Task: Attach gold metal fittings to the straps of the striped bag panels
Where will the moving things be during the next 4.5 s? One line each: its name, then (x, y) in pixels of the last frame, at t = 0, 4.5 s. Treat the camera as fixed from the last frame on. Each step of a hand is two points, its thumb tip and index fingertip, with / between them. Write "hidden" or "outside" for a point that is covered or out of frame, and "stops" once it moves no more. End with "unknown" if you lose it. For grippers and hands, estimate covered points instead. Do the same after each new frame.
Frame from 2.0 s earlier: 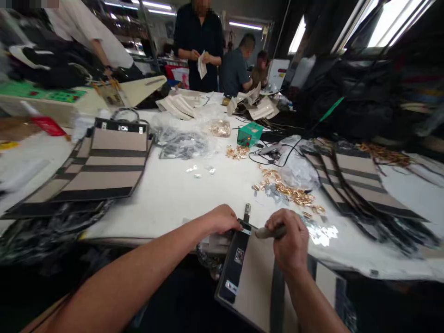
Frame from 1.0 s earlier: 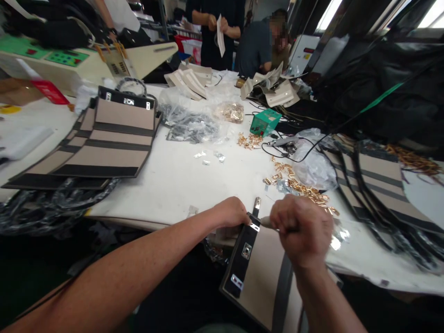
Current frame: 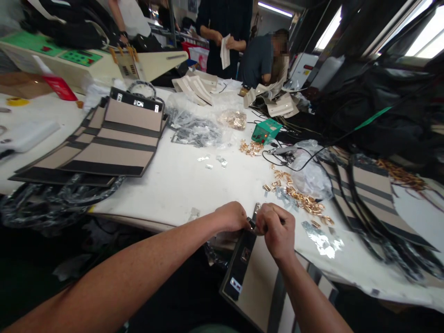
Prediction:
stack of striped bag panels: (364, 203) (352, 208)
striped bag panel with wrapped handles: (379, 203) (411, 218)
left hand: (250, 229)/(241, 228) (358, 195)/(347, 197)
right hand: (263, 207)/(264, 229) (443, 312)/(435, 309)

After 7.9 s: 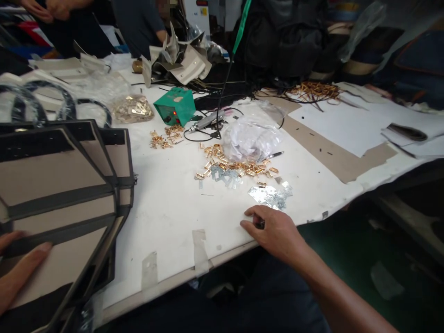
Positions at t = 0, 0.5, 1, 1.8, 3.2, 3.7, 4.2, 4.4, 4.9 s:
stack of striped bag panels: hidden hidden (34, 230) outside stops
striped bag panel with wrapped handles: hidden hidden (50, 220) (34, 246) hidden outside outside outside outside
right hand: (245, 222)/(246, 217) (247, 219)/(248, 216) (250, 219)/(251, 224) (243, 229)/(243, 234) unknown

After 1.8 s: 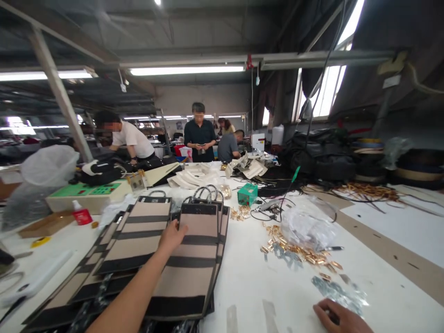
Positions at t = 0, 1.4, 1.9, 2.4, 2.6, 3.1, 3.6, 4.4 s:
striped bag panel with wrapped handles: (186, 259) outside outside outside outside outside outside outside
left hand: (187, 226)/(183, 224) outside/(273, 314) (288, 318)/(294, 292) (276, 311)/(281, 287) (275, 308)/(275, 283) (281, 322)/(280, 299) (280, 325)/(279, 298) (280, 328)/(279, 300)

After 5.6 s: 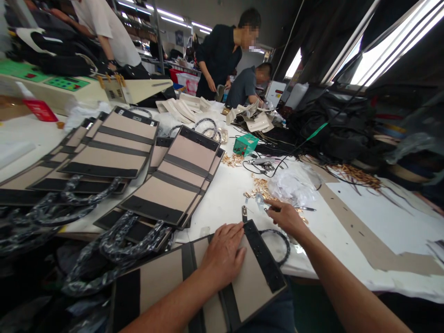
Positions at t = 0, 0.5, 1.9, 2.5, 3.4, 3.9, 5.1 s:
striped bag panel with wrapped handles: (198, 282) (198, 286) (200, 278) (203, 277) (199, 275) (202, 274) (196, 291)
small silver backing plate: (262, 204) (245, 227) (249, 228) (249, 235) (250, 241) (251, 235) (251, 239)
left hand: (242, 250)/(246, 231) (244, 250)/(246, 231) (247, 233)/(249, 231) (243, 239)/(248, 237) (243, 245)/(249, 243) (246, 239)/(250, 238) (248, 244)/(250, 241)
right hand: (270, 213)/(263, 205) (250, 228)/(247, 227) (254, 229)/(252, 232) (272, 276)/(266, 273) (266, 283)/(263, 286) (296, 248)/(292, 246) (261, 260)/(262, 265)

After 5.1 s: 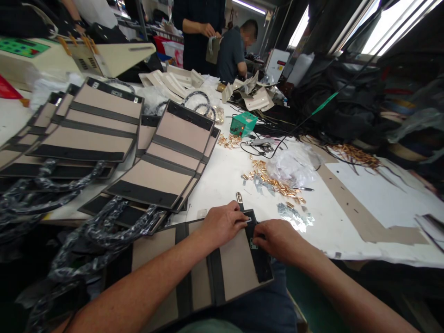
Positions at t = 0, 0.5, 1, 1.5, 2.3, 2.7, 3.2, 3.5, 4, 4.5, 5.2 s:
wooden-handled awl: hidden hidden (268, 216) (258, 214) (248, 214) (246, 212) (258, 213) (260, 214) (259, 222) (260, 223) (272, 235)
left hand: (245, 224)/(247, 221) (245, 225)/(248, 221) (246, 225)/(247, 218) (246, 225)/(248, 219) (239, 219)/(233, 222) (239, 218)/(233, 222) (239, 219)/(234, 221) (239, 218)/(234, 220) (260, 312)/(261, 254) (252, 302)/(258, 250) (250, 302)/(258, 250)
right hand: (258, 239)/(259, 244) (257, 239)/(255, 237) (291, 189)/(286, 205) (267, 197)/(266, 215) (254, 210)/(252, 228) (257, 206)/(255, 224) (268, 197)/(264, 216) (273, 199)/(267, 218) (267, 200)/(263, 219) (267, 199)/(263, 217) (297, 211)/(292, 225)

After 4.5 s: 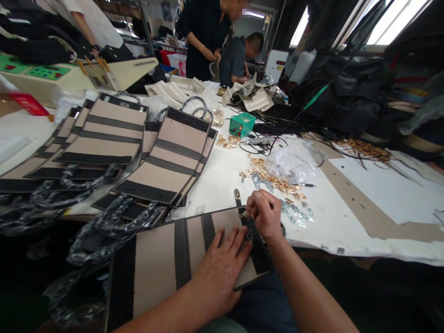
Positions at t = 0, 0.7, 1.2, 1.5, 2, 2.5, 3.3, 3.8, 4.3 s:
wooden-handled awl: (250, 215) (264, 227) (257, 227) (259, 229) (251, 232) (265, 228) hidden hidden hidden
striped bag panel with wrapped handles: (189, 259) (190, 258) (190, 259) (190, 262) (189, 261) (190, 259) (297, 259) outside (252, 271)
small silver backing plate: hidden (244, 215) (243, 216) (244, 217) (242, 216) (244, 215) (305, 175) (250, 233) (208, 277)
square silver lock plate: (249, 236) (250, 236) (250, 239) (249, 239) (248, 238) (248, 236) (361, 223) outside (221, 249)
left hand: (247, 293)/(253, 244) (244, 292)/(253, 243) (241, 293)/(254, 245) (242, 293)/(253, 247) (242, 291)/(254, 244) (243, 294)/(252, 248) (210, 266)/(210, 225) (191, 328)/(227, 230) (214, 255)/(219, 246)
right hand: (256, 192)/(254, 210) (288, 203)/(283, 217) (245, 214)/(249, 234) (254, 212)/(255, 233) (235, 224)/(244, 243) (264, 219)/(264, 241) (401, 309)/(390, 258) unknown

